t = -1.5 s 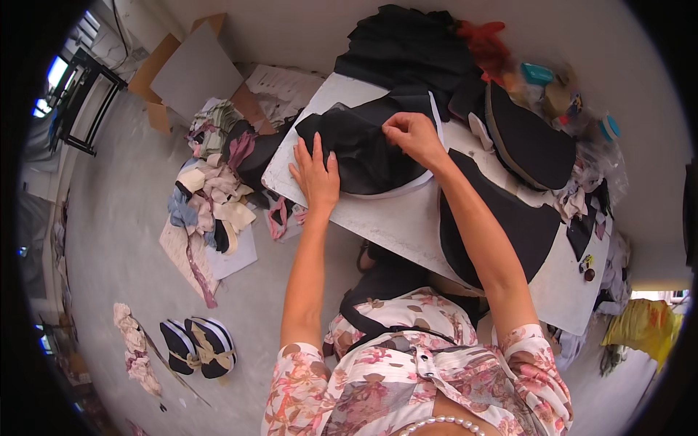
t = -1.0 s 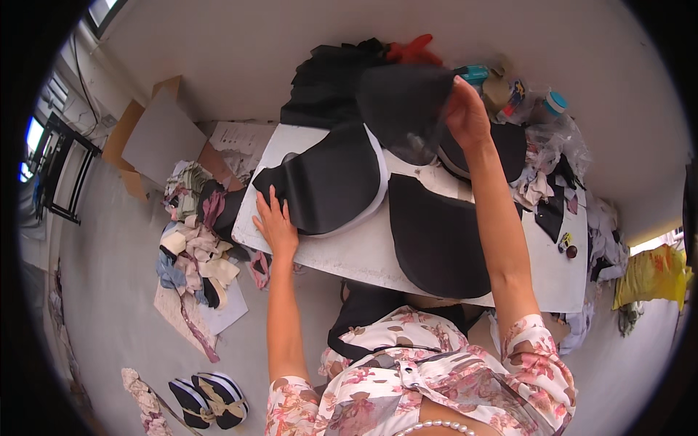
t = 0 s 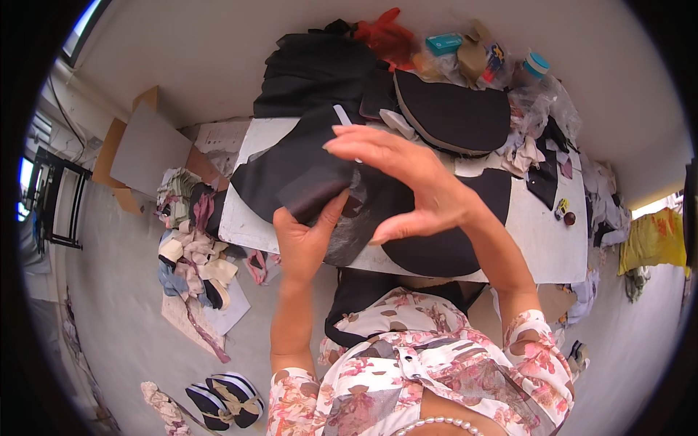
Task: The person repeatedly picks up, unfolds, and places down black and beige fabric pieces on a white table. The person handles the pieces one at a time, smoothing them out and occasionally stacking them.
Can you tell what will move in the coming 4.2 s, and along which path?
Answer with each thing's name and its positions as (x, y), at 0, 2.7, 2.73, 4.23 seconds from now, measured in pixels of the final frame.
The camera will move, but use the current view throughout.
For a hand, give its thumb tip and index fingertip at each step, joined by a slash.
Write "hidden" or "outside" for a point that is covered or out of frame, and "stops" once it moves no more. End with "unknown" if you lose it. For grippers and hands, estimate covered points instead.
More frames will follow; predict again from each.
sheer black fabric piece: (340, 196) (433, 220) (433, 220) hidden
opaque black fabric piece: (456, 112) (467, 114) (470, 113) (477, 224)
left hand: (341, 196)/(338, 183) (386, 125)/(386, 125) (392, 118)/(394, 121) (333, 175)/(348, 163)
right hand: (366, 236)/(346, 175) (424, 104)/(424, 103) (425, 104)/(424, 103) (552, 185)/(539, 178)

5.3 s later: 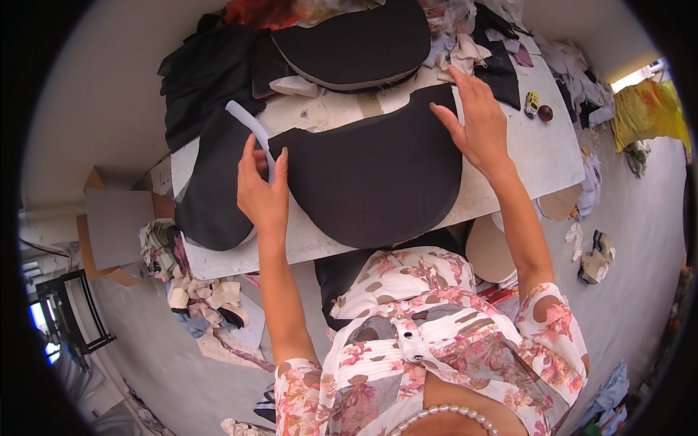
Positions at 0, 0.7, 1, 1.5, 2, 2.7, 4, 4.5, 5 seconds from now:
opaque black fabric piece: (373, 180) (310, 216) (310, 216) (310, 216) (310, 216) (310, 216) hidden hidden hidden
sheer black fabric piece: (216, 191) (216, 191) (216, 177) (204, 204) (267, 54) (257, 218) (373, 176) stops
opaque black fabric piece: (354, 44) (354, 44) (354, 44) (354, 44) (354, 44) (354, 44) (354, 44) (354, 44) (374, 44)
left hand: (288, 152)/(262, 138) (306, 180)/(285, 157) (202, 250)/(204, 240) (218, 219)/(199, 215) (210, 223)/(189, 218) (237, 219)/(226, 216) (286, 159)/(269, 153) (346, 178)/(330, 142) (279, 154)/(267, 137)
right hand: (433, 109)/(447, 76) (327, 145)/(323, 131) (219, 220)/(219, 207) (219, 186)/(223, 187) outside/(308, 4) (322, 191)/(291, 158) (441, 109)/(453, 74) (402, 148)/(399, 108) (314, 54)/(317, 51)

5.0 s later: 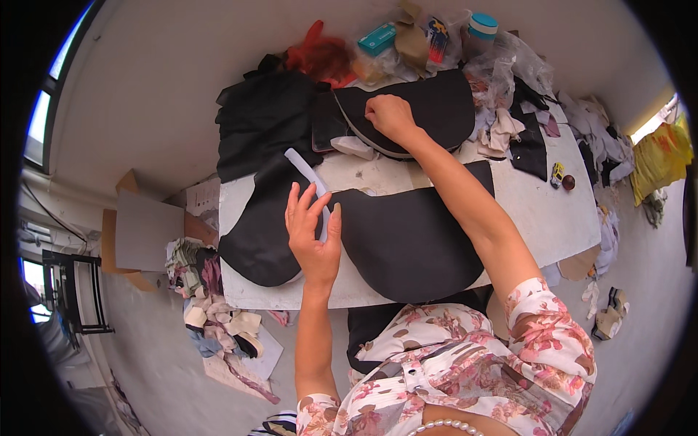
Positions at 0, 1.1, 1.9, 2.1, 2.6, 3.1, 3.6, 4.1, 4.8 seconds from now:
opaque black fabric piece: (420, 112) (384, 134) (414, 247) (415, 240) (413, 239) (414, 239) (415, 239) (413, 240) (406, 246)
left hand: (336, 211)/(327, 194) (289, 149)/(282, 138) (300, 227)/(307, 210) (328, 203)/(335, 202) (342, 205)/(331, 204) (346, 208)/(320, 192) (375, 276)/(376, 261) (385, 291)/(386, 286) (400, 242)/(383, 205)
right hand: (367, 117)/(369, 115) (469, 94)/(468, 90) (501, 179)/(490, 176) (477, 173)/(475, 173) (475, 175)/(482, 165) (446, 275)/(437, 273) (445, 294)/(443, 287) (449, 294)/(450, 290) (434, 235)/(436, 191)

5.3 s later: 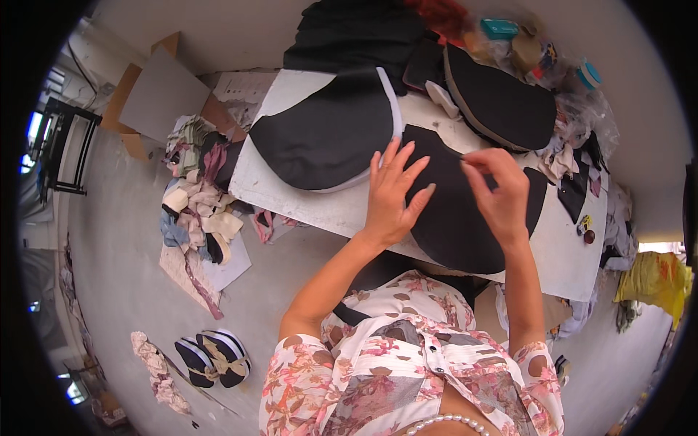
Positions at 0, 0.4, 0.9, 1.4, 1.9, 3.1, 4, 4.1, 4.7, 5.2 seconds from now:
sheer black fabric piece: (324, 136) (321, 128) (318, 139) (407, 69) (487, 96) (396, 173) (474, 246) (474, 240) (462, 210) (466, 207)
left hand: (426, 190)/(422, 161) (252, 177)/(253, 168) (291, 156)/(270, 138) (284, 155)/(266, 138) (307, 141)/(343, 128) (350, 175)/(361, 154) (388, 177)/(382, 168) (397, 172)/(395, 167) (405, 145)/(390, 150) (405, 143)/(389, 143)
right hand: (460, 170)/(465, 158) (306, 153)/(309, 149) (338, 109)/(337, 113) (460, 42)/(447, 39) (521, 120)/(513, 117) (411, 205)/(392, 186) (546, 240)/(555, 231) (539, 229)/(546, 219) (527, 196)/(538, 183) (529, 193)/(543, 180)

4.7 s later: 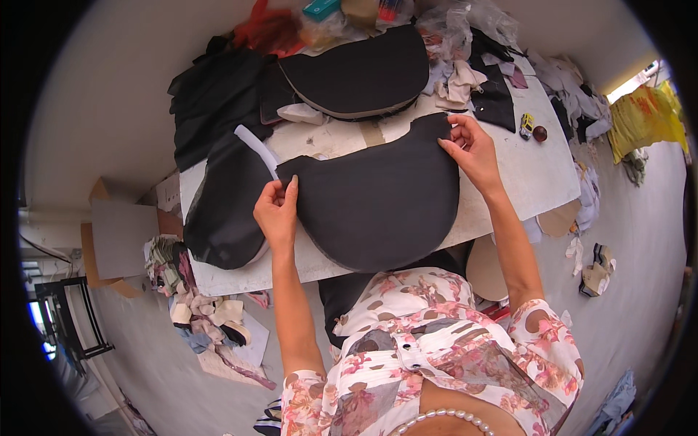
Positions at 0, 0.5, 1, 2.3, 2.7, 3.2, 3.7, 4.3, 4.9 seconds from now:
opaque black fabric piece: (358, 74) (358, 74) (358, 74) (340, 110) (316, 99) (357, 208) (373, 204) (374, 203) (369, 209)
left hand: (294, 178)/(288, 189) (293, 177)/(283, 184) (346, 199)/(330, 165) (296, 92)/(293, 84) (220, 122)/(215, 108) (221, 207)/(227, 184) (285, 171)/(290, 173) (294, 174)/(271, 162) (342, 193)/(318, 158)
right hand: (441, 143)/(445, 123) (441, 138)/(449, 117) (405, 177)/(405, 138) (335, 93)/(312, 77) (418, 66)/(413, 53) (487, 105)/(466, 99) (440, 126)/(435, 125) (434, 132)/(447, 105) (405, 165)/(405, 128)

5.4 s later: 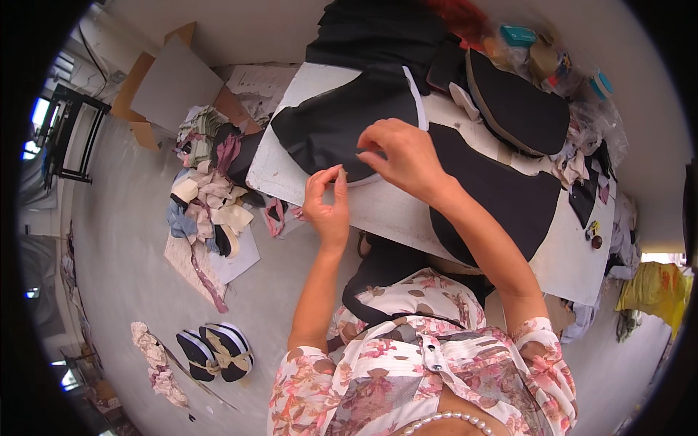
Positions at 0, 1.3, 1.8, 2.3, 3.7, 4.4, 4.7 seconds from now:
sheer black fabric piece: (340, 125) (525, 69) (506, 152) (511, 209) (514, 262) (476, 209) (478, 209)
left hand: (342, 176)/(338, 169) (339, 121)/(311, 89) (473, 149)/(453, 94) (479, 169)/(482, 154) (417, 204)/(416, 191) (426, 139)/(412, 144) (425, 141)/(411, 142)
right hand: (369, 154)/(370, 144) (530, 46)/(529, 39) (535, 140)/(534, 128) (526, 179)/(533, 167) (583, 271)/(597, 264) (541, 197)/(553, 182) (540, 195)/(556, 180)

